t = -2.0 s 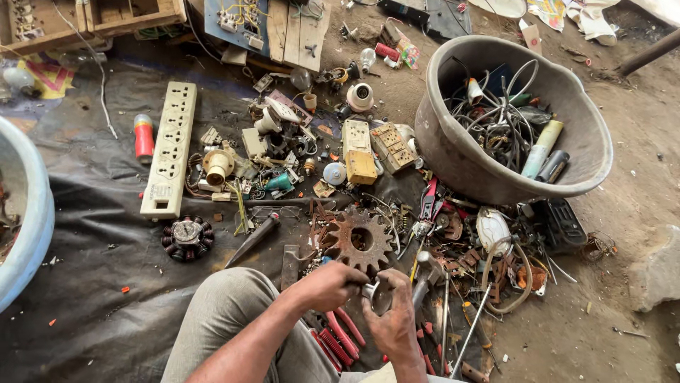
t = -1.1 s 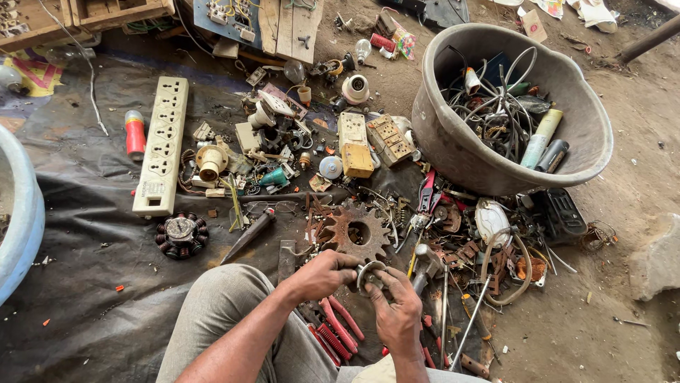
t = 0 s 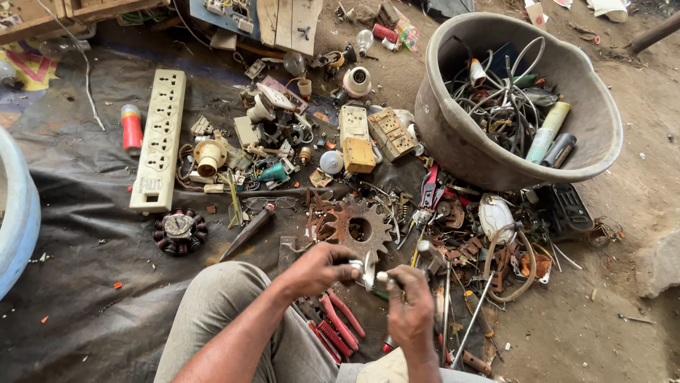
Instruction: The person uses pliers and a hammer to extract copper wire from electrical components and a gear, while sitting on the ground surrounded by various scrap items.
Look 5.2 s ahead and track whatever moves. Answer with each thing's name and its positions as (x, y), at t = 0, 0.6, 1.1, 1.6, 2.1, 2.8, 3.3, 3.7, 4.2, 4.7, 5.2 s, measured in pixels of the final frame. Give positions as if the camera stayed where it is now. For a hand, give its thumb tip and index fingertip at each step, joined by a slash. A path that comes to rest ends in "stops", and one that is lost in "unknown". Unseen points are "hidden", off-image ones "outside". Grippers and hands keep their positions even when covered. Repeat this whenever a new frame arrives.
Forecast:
steel-handled hammer: (427, 266) (427, 266) (427, 266) (427, 266) (427, 266) (427, 266) (427, 266) (418, 287) (439, 265) (361, 248) (366, 245)
small metal and ceramic fitting: hidden hidden (351, 269) (345, 264) (342, 264) (332, 241) (344, 249) (335, 237) stops
left hand: (360, 272)/(364, 270) (357, 270)/(363, 260) (354, 268)/(360, 261) (351, 261)/(353, 259) (342, 264)/(343, 265) (344, 244)/(342, 237) (352, 261)/(353, 250) (329, 237)/(334, 223) (334, 240)/(331, 224) (329, 239)/(324, 209) (328, 240)/(324, 211)
right hand: (391, 283)/(388, 272) (387, 276)/(382, 274) (385, 273)/(378, 269) (381, 271)/(375, 270) (381, 267)/(375, 267) (472, 301)/(469, 290) (377, 283)/(405, 250) (402, 289)/(417, 287) (412, 275)/(415, 265) (355, 268)/(367, 258) (362, 267)/(371, 257)

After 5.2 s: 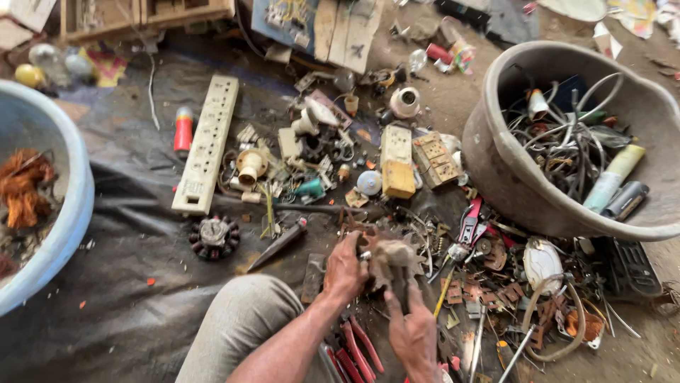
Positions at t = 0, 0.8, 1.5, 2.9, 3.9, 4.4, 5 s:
left hand: (358, 260)/(357, 230) (360, 256)/(358, 232) (361, 258)/(359, 238) (357, 256)/(360, 244) (272, 179)/(283, 175) (352, 252)/(366, 238) (361, 256)/(364, 230)
right hand: (390, 293)/(400, 283) (392, 285)/(403, 272) (387, 287)/(398, 278) (389, 286)/(397, 278) (390, 286)/(388, 292) (387, 284)/(386, 288) (387, 288)/(396, 281)

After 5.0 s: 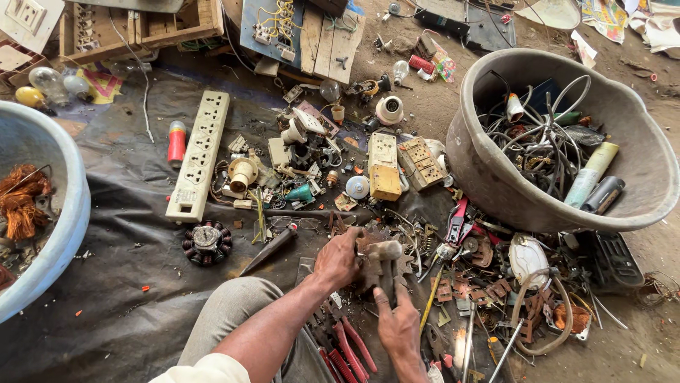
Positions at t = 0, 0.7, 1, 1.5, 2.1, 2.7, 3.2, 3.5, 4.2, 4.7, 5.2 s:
steel-handled hammer: (386, 274) (385, 272) (394, 284) (392, 291) (390, 303) stops
small metal and ceramic fitting: (358, 247) (360, 249) (356, 244) (373, 245) (381, 259) (384, 266) (380, 256) (383, 264) (377, 264) (389, 276) (388, 278)
left hand: (355, 259)/(357, 234) (347, 254)/(358, 220) (358, 253)/(364, 241) (373, 247)/(378, 241) (378, 259)/(380, 259) (384, 263)/(386, 264) (380, 257)/(381, 256) (377, 258)/(380, 252) (376, 262)/(380, 250) (380, 267)/(386, 271) (387, 274)/(389, 280)
right hand: (380, 289)/(389, 283) (378, 286)/(385, 280) (388, 293)/(384, 296) (380, 295)/(402, 290) (382, 282)/(400, 267) (390, 282)/(391, 283) (382, 289)/(382, 287) (387, 284)/(388, 281) (373, 291)/(374, 283) (393, 286)/(397, 265) (392, 291)/(395, 267)

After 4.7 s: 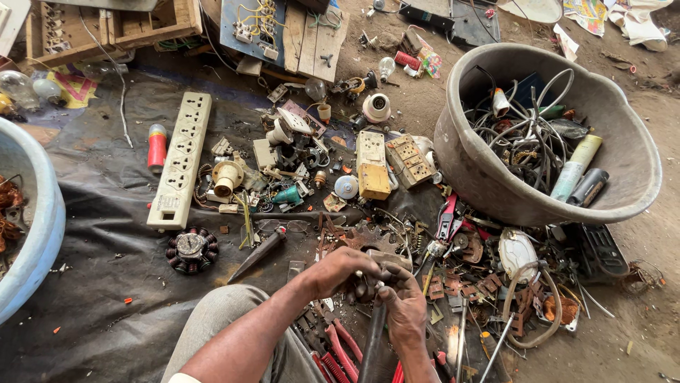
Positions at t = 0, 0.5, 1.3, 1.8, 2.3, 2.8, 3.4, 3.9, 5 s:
left hand: (371, 270)/(377, 274) (378, 278)/(380, 283) (346, 269)/(350, 260) (368, 269)/(382, 260) (369, 278)/(378, 271) (373, 274)/(377, 271) (368, 275)/(367, 276) (362, 267)/(364, 263) (355, 254)/(358, 246)
right hand: (384, 289)/(388, 267) (383, 294)/(386, 269) (381, 287)/(378, 281) (375, 286)/(379, 279) (379, 287)/(379, 283) (380, 287)/(383, 273) (375, 289)/(378, 276) (379, 287)/(380, 274) (375, 288)/(382, 280)

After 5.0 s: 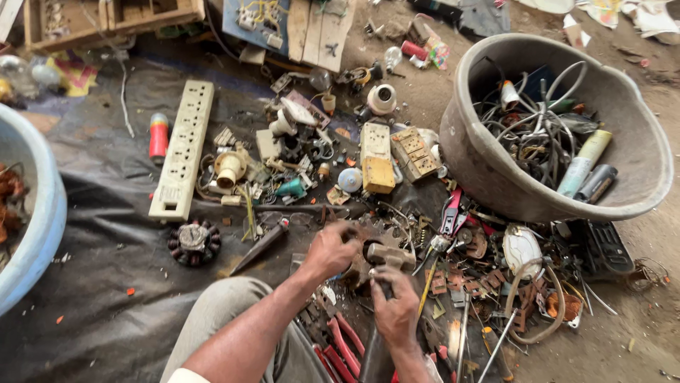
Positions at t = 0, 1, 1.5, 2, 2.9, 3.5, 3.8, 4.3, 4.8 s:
steel-handled hammer: (378, 311) (378, 311) (378, 311) (384, 295) (402, 269) (395, 291) (397, 294) (400, 290) (399, 288)
small metal and ceramic fitting: (374, 273) (395, 282) (384, 273) (356, 246) (356, 237) (339, 217) hidden hidden hidden
left hand: (358, 250)/(361, 242) (372, 266)/(377, 255) (379, 274)/(380, 272) (351, 253)/(354, 239) (349, 242)/(358, 233) (336, 216)/(338, 221) (141, 189)/(149, 204) (239, 203)/(236, 207) (296, 217)/(294, 213)
right hand: (378, 284)/(385, 277) (402, 287)/(395, 272) (387, 283)/(383, 270) (376, 294)/(383, 296) (398, 289)/(402, 282) (382, 301)/(401, 294) (383, 299)/(405, 291) (387, 299)/(405, 299) (384, 295)/(403, 299)

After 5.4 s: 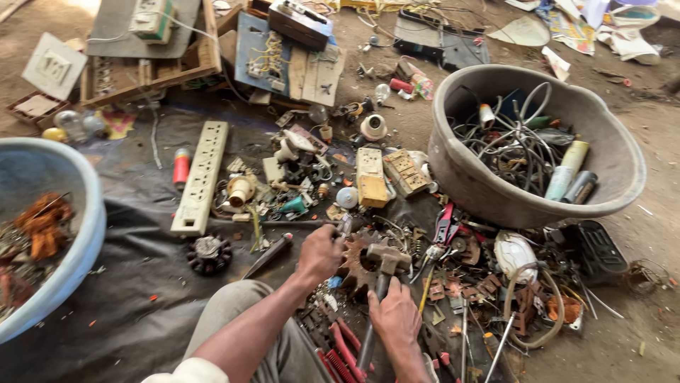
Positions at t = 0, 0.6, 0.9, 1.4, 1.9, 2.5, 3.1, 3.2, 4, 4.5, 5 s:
metal cutting pliers: (431, 255) (426, 261) (430, 264) (426, 262) (430, 252) (399, 302) (384, 295) (386, 294) (405, 291) hidden hidden
small dark electrical component: (343, 228) (344, 238) (346, 240) (348, 244) (349, 243) (368, 275) (360, 273) (360, 272) (333, 237) (322, 223) (330, 229)
left hand: (345, 240)/(340, 237) (348, 244)/(351, 238) (348, 243)/(349, 236) (350, 246)/(351, 241) (351, 245)/(353, 241) (371, 278)/(378, 272) (353, 275)/(358, 272) (353, 271)/(357, 269) (339, 232)/(343, 236) (323, 222)/(326, 226) (335, 223)/(335, 234)
right hand: (370, 289)/(392, 279) (419, 259)/(408, 256) (418, 248)/(416, 247) (418, 249)/(415, 244) (420, 250)/(421, 242) (390, 304)/(389, 291) (379, 293)/(381, 288) (384, 293)/(382, 290) (399, 280)/(398, 278) (368, 296)/(383, 289) (378, 302)/(386, 299)

